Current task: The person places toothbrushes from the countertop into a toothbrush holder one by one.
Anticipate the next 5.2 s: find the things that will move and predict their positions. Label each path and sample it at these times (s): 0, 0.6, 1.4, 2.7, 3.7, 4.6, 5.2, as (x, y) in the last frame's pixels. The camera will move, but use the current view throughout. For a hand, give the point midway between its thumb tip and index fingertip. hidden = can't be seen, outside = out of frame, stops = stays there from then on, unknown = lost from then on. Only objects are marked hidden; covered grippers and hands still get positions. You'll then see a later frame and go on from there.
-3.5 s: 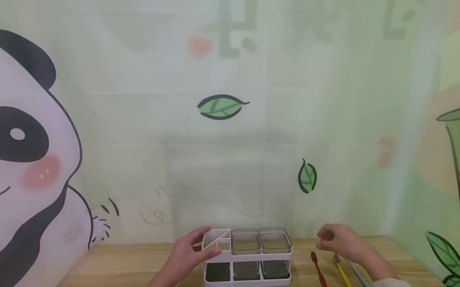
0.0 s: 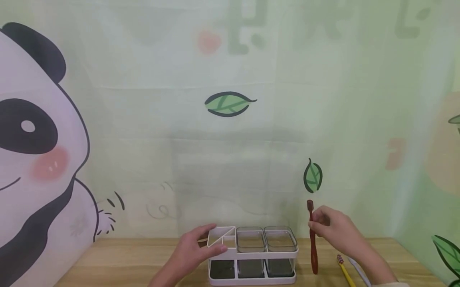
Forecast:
red toothbrush: (313, 238) (306, 231) (296, 228) (285, 226) (282, 226) (279, 230) (277, 230)
right hand: (301, 218) (295, 213) (287, 210) (277, 207) (275, 208) (271, 212) (270, 211)

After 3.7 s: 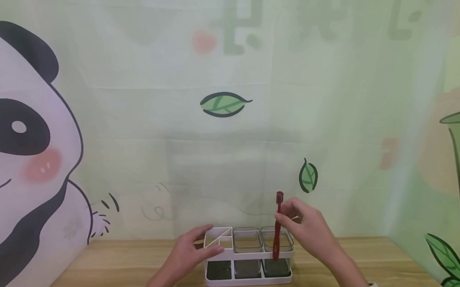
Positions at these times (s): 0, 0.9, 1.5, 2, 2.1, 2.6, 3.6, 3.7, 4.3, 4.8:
red toothbrush: (277, 226) (275, 230) (273, 230) (267, 228) (265, 227) (251, 219) (241, 214) (238, 217) (232, 234) (230, 241)
right hand: (270, 208) (267, 212) (266, 211) (261, 209) (259, 209) (249, 202) (240, 199) (237, 201) (228, 215) (225, 223)

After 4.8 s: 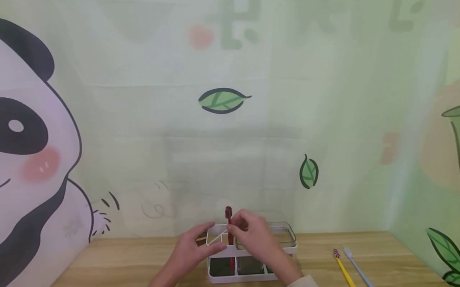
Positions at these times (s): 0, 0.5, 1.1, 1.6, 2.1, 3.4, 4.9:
right hand: (225, 220) (224, 223) (226, 222) (235, 213) (255, 199) (273, 199) (275, 208)

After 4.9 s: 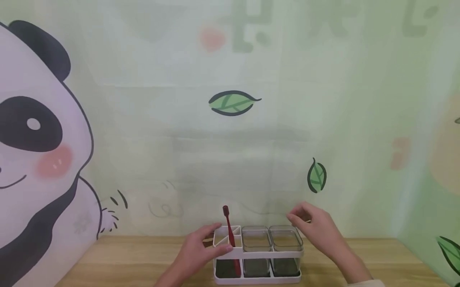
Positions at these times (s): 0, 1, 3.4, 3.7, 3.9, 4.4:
yellow toothbrush: (353, 277) (353, 277) hidden (342, 267) (332, 254) (322, 246)
right hand: (282, 211) (326, 244) unknown

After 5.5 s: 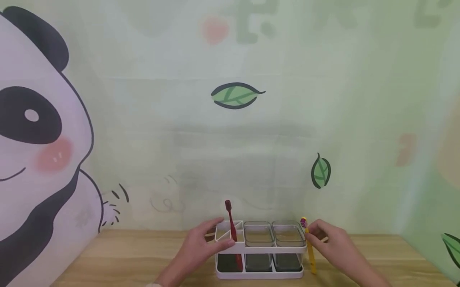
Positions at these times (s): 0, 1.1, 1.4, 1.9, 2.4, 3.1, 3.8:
yellow toothbrush: (310, 247) (312, 226) (313, 216) (287, 204) (256, 203) (243, 228) (242, 238)
right hand: (298, 228) (303, 210) (305, 202) (283, 190) (256, 188) (241, 206) (239, 217)

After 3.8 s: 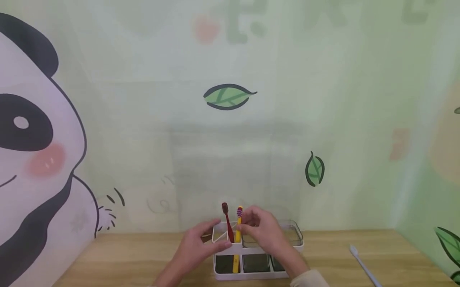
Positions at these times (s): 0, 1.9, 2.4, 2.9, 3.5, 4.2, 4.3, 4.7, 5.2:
pale blue toothbrush: (365, 269) (365, 269) hidden hidden (352, 230) (347, 235) (345, 234) (346, 235) (344, 226)
right hand: (235, 217) (344, 239) unknown

